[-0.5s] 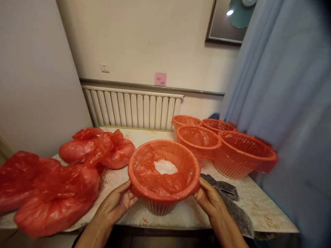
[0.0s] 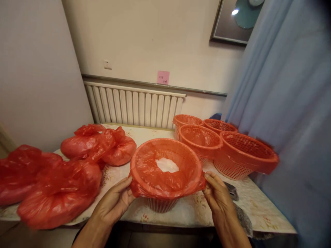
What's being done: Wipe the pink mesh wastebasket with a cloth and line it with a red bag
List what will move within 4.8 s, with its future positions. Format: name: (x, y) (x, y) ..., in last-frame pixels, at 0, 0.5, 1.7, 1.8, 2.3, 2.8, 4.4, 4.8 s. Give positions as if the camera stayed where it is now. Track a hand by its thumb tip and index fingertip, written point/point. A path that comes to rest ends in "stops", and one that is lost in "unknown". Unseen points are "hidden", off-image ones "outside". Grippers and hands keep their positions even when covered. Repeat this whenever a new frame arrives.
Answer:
left hand: (133, 179)/(137, 169) (136, 185)/(140, 177) (135, 166)/(137, 158) (135, 165)/(137, 158) unknown

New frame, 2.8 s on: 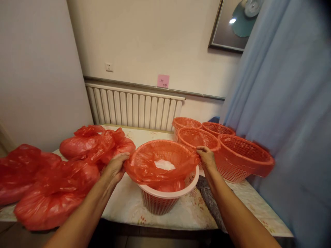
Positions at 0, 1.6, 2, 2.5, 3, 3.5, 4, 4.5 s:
right hand: (197, 151)/(197, 148) (188, 136)/(185, 134) (190, 133)/(187, 132) (196, 135)/(194, 133) (198, 149)/(196, 144) (192, 159)/(188, 152) (181, 160)/(182, 161) (169, 144)/(167, 144)

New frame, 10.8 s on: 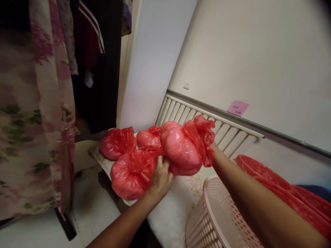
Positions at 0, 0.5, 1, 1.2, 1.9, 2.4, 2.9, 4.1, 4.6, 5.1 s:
pink mesh wastebasket: (221, 219) (221, 219) (221, 219) (221, 219) (231, 228) (225, 217) (225, 218) (224, 219) (227, 219) (225, 221)
red plastic bag with white waste: (185, 145) (157, 134) (153, 138) stops
left hand: (175, 168)/(173, 158) (158, 147)/(160, 145) (158, 154)/(160, 154) (174, 168)/(176, 168) outside outside outside outside outside outside

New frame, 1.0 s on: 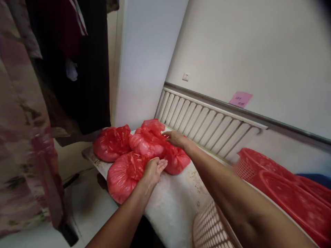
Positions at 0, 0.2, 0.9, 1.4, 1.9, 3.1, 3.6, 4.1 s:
pink mesh wastebasket: (220, 226) (220, 226) outside outside outside outside outside outside
left hand: (159, 154)/(161, 154) (179, 170)/(180, 170) outside outside outside outside outside outside
right hand: (165, 135)/(164, 135) (189, 147)/(182, 142) outside outside outside unknown

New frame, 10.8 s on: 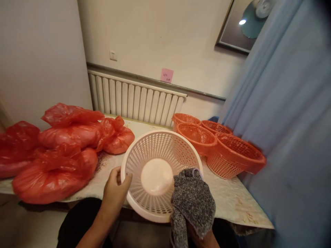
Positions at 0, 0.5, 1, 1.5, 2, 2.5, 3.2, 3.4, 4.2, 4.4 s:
pink mesh wastebasket: (161, 176) (168, 180) (180, 186) (172, 183) (178, 191) (177, 196) (174, 192) (178, 193) (179, 191) (179, 190)
grey cloth: (191, 204) (203, 191) (163, 173) (157, 208) (176, 155) (187, 199) (170, 180) (166, 179) (157, 178) (158, 176)
left hand: (131, 171)/(125, 166) (146, 186)/(140, 175) (151, 193)/(149, 176) (138, 185)/(137, 173) (144, 185)/(143, 171) (142, 186)/(143, 173) (138, 187)/(139, 174) (145, 186)/(145, 173) (147, 184)/(147, 170) (148, 184)/(147, 170)
right hand: (185, 201)/(181, 194) (208, 164)/(202, 166) (167, 148)/(169, 143) (163, 218)/(160, 217) (185, 154)/(184, 154) (188, 186)/(184, 188) (181, 164)/(178, 163) unknown

